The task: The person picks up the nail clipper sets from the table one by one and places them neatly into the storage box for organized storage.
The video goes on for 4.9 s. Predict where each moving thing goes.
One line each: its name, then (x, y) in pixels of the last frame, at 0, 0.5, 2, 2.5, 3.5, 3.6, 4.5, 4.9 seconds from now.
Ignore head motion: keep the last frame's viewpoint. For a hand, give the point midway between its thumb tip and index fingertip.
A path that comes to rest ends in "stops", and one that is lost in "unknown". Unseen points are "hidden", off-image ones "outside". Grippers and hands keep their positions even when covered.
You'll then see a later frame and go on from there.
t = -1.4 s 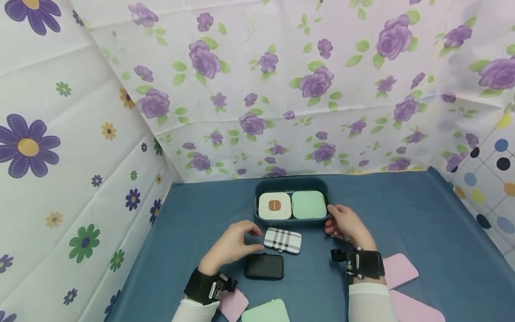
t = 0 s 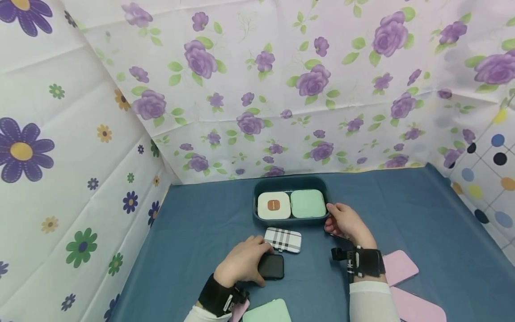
black nail clipper case: (266, 267) (267, 266) (263, 260) (262, 255) (260, 250) (260, 249) (272, 209) (277, 200)
left hand: (267, 267) (267, 267) (263, 258) (263, 252) (262, 247) (262, 246) (271, 208) (276, 199)

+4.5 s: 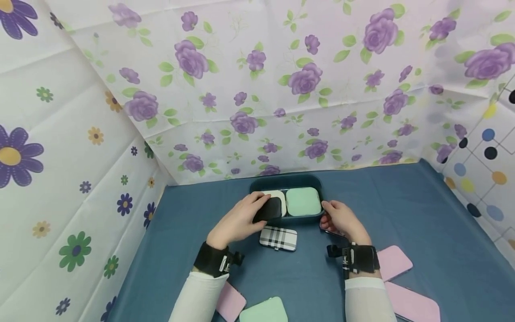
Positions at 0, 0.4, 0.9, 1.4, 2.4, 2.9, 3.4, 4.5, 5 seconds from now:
black nail clipper case: (266, 208) (272, 199) (273, 193) (274, 193) (275, 193) (275, 193) (275, 193) (270, 192) (270, 192)
left hand: (266, 207) (271, 198) (270, 193) (270, 192) (267, 193) (266, 192) (267, 192) (275, 199) (282, 220)

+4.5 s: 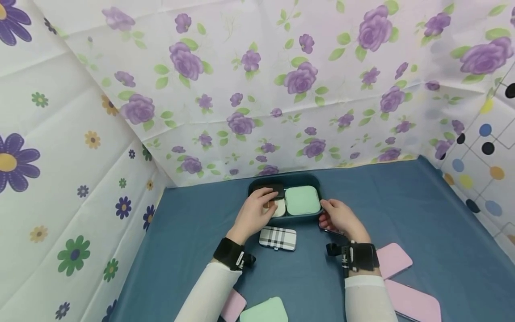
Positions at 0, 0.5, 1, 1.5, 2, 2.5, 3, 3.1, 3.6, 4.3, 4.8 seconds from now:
left hand: (274, 199) (281, 220) (285, 238) (284, 241) (283, 242) (281, 243) stops

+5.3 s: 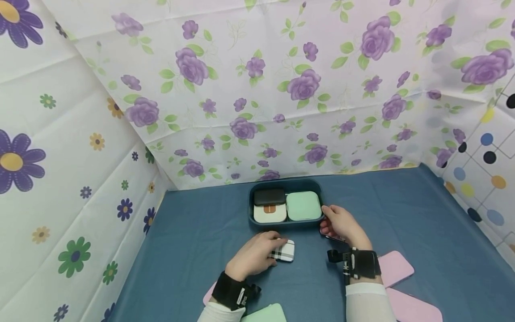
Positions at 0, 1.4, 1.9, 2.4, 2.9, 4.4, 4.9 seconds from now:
white plaid nail clipper case: (279, 250) (276, 232) (271, 221) (274, 211) (275, 210) (273, 213) (269, 214)
left hand: (280, 249) (276, 232) (271, 220) (274, 212) (275, 210) (270, 212) (250, 200)

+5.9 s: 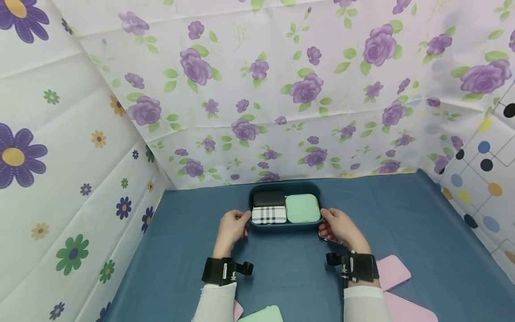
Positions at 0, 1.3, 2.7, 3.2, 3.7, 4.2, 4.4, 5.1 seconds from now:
pink cartoon nail clipper case: hidden hidden (338, 235) (334, 233) (333, 234) (333, 234) (335, 236) (332, 245)
right hand: (316, 213) (317, 213) (347, 232) (332, 235) (331, 237) (330, 234) (332, 236) (327, 244)

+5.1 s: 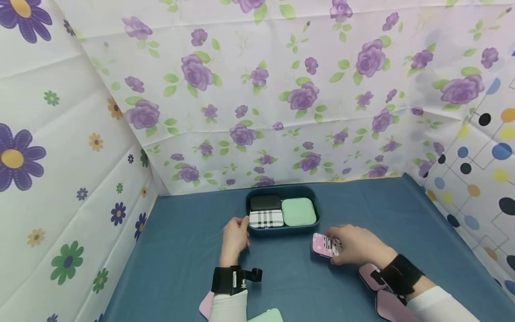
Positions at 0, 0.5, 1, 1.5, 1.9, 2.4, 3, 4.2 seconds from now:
pink cartoon nail clipper case: (328, 246) (319, 232) (310, 211) (296, 200) stops
right hand: (324, 245) (312, 232) (304, 209) (293, 200) (291, 200) (290, 199) (287, 197) (287, 203)

